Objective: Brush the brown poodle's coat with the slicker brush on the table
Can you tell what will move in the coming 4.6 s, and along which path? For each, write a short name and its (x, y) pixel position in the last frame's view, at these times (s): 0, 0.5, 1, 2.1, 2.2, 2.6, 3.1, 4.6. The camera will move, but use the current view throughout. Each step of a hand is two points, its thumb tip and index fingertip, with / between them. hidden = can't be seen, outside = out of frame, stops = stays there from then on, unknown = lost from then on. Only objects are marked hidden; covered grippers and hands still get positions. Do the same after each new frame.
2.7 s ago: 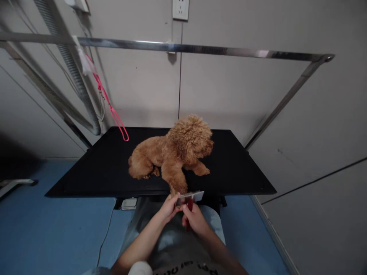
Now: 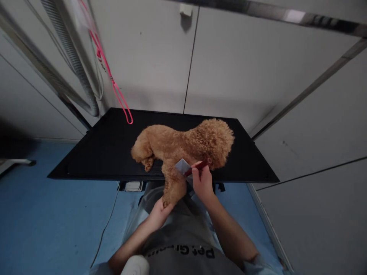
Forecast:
red-handled slicker brush: (188, 169) (192, 167) (197, 176) (196, 178) (185, 195) (185, 178) (178, 173) (193, 222)
left hand: (175, 203)/(177, 195) (172, 212)/(169, 214) (175, 217)/(170, 220) (160, 226)/(157, 232) (160, 227)/(156, 233) (149, 224)/(150, 232) (160, 228)/(157, 233) (180, 167)/(184, 172)
right hand: (189, 169)/(188, 168) (194, 172)/(193, 170) (203, 174)/(201, 175) (196, 180)/(194, 180) (194, 182)/(191, 183) (191, 182)/(189, 181) (185, 171)/(185, 168) (195, 211)/(192, 210)

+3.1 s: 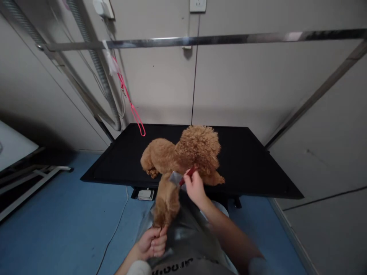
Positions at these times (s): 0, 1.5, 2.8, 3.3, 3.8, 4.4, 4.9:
red-handled slicker brush: (180, 179) (193, 228) (190, 179) (208, 167) (196, 174) (190, 182) (183, 195)
brown poodle: (179, 157) (188, 161) hidden (190, 160) (187, 160) stops
left hand: (162, 230)/(160, 236) (184, 174)/(188, 179) unknown
right hand: (187, 177)/(187, 174) (194, 216)/(193, 217) (196, 174)/(197, 174) (203, 172)/(205, 170) (197, 177)/(197, 175) (189, 178)/(190, 175) (193, 177)/(192, 175)

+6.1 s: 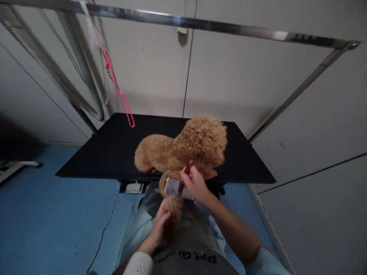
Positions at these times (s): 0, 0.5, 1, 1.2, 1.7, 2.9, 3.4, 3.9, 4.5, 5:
red-handled slicker brush: (180, 186) (176, 201) (196, 174) (186, 186) (178, 193) (179, 190) (182, 184) (207, 173) (189, 176) (198, 164)
left hand: (170, 210)/(170, 200) (177, 211)/(172, 198) (178, 211)/(174, 194) (175, 211)/(173, 195) (169, 214)/(170, 200) (172, 207)/(173, 197) (173, 211)/(177, 189) (179, 205)/(178, 187) (173, 203)/(171, 200) (169, 206)/(170, 206)
right hand: (186, 174)/(186, 172) (186, 180)/(186, 177) (196, 173)/(197, 171) (192, 176)/(193, 173) (188, 173)/(189, 171) (196, 174)/(196, 172) (192, 177)/(193, 176) (203, 174)/(205, 172) (200, 165)/(201, 164) (200, 162)/(202, 159)

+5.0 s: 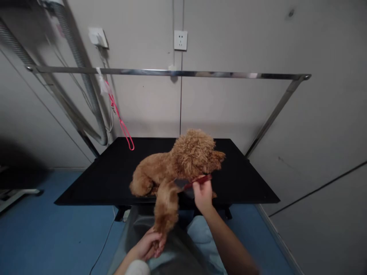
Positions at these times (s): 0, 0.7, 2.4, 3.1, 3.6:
red-handled slicker brush: (188, 184) (186, 196) (181, 241) (147, 197) (152, 188)
brown poodle: (175, 167) (175, 167) hidden (170, 175) (169, 165)
left hand: (162, 233)/(163, 234) (161, 221)/(164, 230) unknown
right hand: (190, 182)/(191, 179) (191, 190)/(191, 189) (188, 235)/(184, 241) (159, 212)/(150, 213) (163, 199)/(159, 191)

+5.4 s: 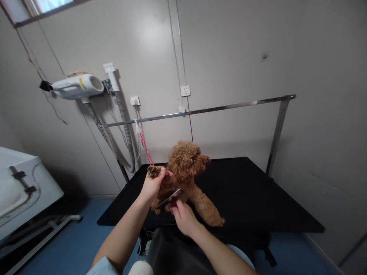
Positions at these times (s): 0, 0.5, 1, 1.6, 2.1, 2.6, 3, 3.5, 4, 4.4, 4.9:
red-handled slicker brush: (172, 200) (174, 208) (171, 212) (167, 217) (162, 214) (153, 214) (157, 209) (158, 213) (145, 214) (141, 200) (166, 199)
brown poodle: (185, 179) (181, 185) (179, 188) (179, 186) (176, 185) (176, 184) (173, 184) (170, 187) (159, 183) (155, 180) (153, 178)
left hand: (165, 166)/(166, 172) (160, 174)/(164, 175) (148, 190)/(153, 187) (142, 194)/(144, 192) (139, 198)/(143, 196) (141, 199)/(145, 197) (142, 198)/(146, 196) (126, 200)/(133, 199) (122, 199)/(128, 199) (118, 191)/(122, 195) (114, 186)/(118, 193)

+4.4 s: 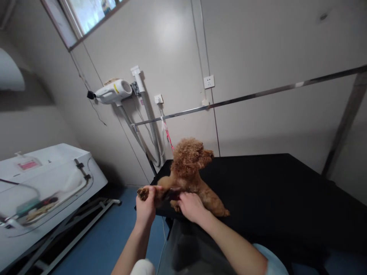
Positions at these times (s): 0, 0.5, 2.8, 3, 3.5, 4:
red-handled slicker brush: (172, 196) (196, 198) hidden (194, 185) (196, 207) (175, 212)
brown poodle: (186, 178) (185, 175) (183, 177) (179, 175) (179, 180) (180, 179)
left hand: (154, 186)/(157, 190) (151, 181)/(154, 188) (152, 201)/(154, 212) (155, 204)/(158, 213) (149, 212)/(153, 218) (157, 204)/(163, 201)
right hand: (185, 204)/(186, 203) (196, 202)/(197, 205) unknown

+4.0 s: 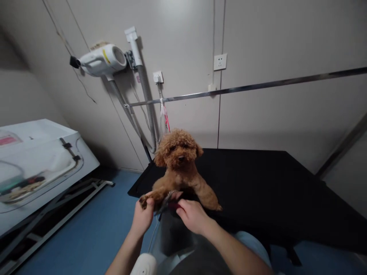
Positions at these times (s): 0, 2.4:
red-handled slicker brush: (172, 202) (171, 187)
brown poodle: (179, 170) (187, 168)
left hand: (153, 197)/(160, 192) (163, 173)/(165, 175)
right hand: (183, 204)/(182, 205) (180, 198)/(176, 199)

